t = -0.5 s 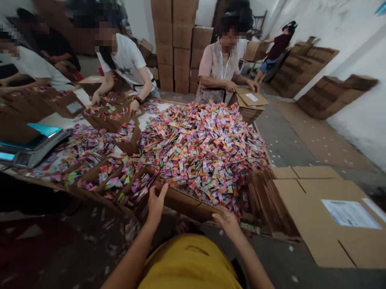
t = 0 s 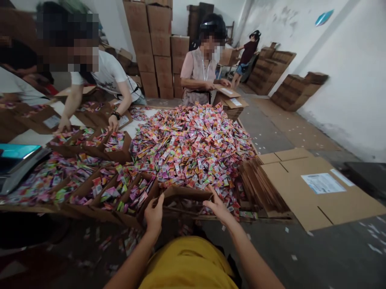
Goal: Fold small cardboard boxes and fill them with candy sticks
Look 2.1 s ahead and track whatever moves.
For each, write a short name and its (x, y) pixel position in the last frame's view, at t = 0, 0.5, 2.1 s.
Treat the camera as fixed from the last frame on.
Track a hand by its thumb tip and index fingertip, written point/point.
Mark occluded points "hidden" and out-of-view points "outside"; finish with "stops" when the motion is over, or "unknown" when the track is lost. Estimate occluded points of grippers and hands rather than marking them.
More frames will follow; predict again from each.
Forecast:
small cardboard box: (184, 201) (193, 203) (184, 197)
left hand: (163, 195)/(162, 196) (183, 206)/(181, 203) (181, 201)/(173, 202)
right hand: (205, 199)/(207, 185) (203, 195)/(204, 188) (205, 171)/(208, 166)

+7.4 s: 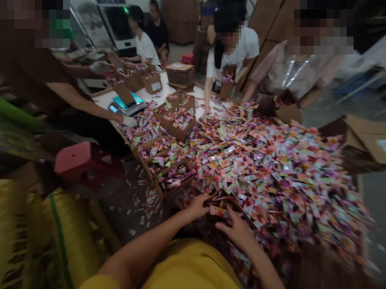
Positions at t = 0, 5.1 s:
small cardboard box: (221, 212) (164, 181)
right hand: (220, 220)/(219, 204) (249, 263)/(253, 254)

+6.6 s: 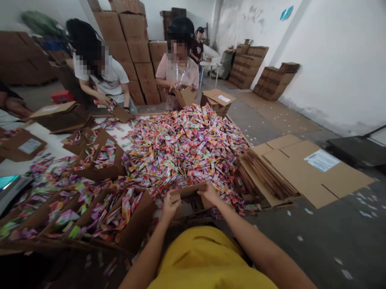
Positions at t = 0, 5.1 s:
small cardboard box: (190, 201) (144, 225)
left hand: (180, 199)/(176, 193) (134, 238)/(137, 231)
right hand: (199, 192)/(200, 182) (143, 212)/(142, 219)

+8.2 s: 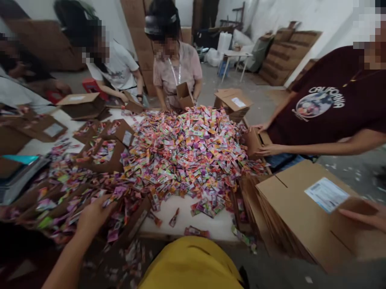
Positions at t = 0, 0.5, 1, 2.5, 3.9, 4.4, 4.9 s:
small cardboard box: hidden hidden (189, 214) (182, 215) (170, 216) (178, 209) (176, 207)
handful of candy sticks: hidden hidden hidden hidden hidden (190, 182) (175, 195)
left hand: (116, 202)/(114, 199) (111, 202)/(112, 200) (160, 202)/(162, 201) (166, 232)/(172, 208) (167, 215)/(166, 213) (171, 215)/(171, 215) (176, 208)/(176, 205)

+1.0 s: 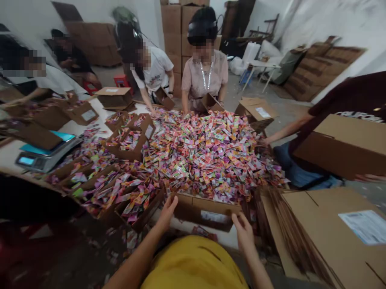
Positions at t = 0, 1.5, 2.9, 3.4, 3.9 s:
small cardboard box: (205, 212) (199, 212) (183, 211) (190, 207) (189, 204)
handful of candy sticks: hidden hidden hidden (205, 183) (191, 192)
left hand: (179, 195)/(179, 194) (183, 224)/(188, 203) (181, 209)/(179, 208) (184, 210)/(182, 211) (190, 205)/(190, 202)
right hand: (231, 214)/(233, 211) (215, 228)/(214, 209) unknown

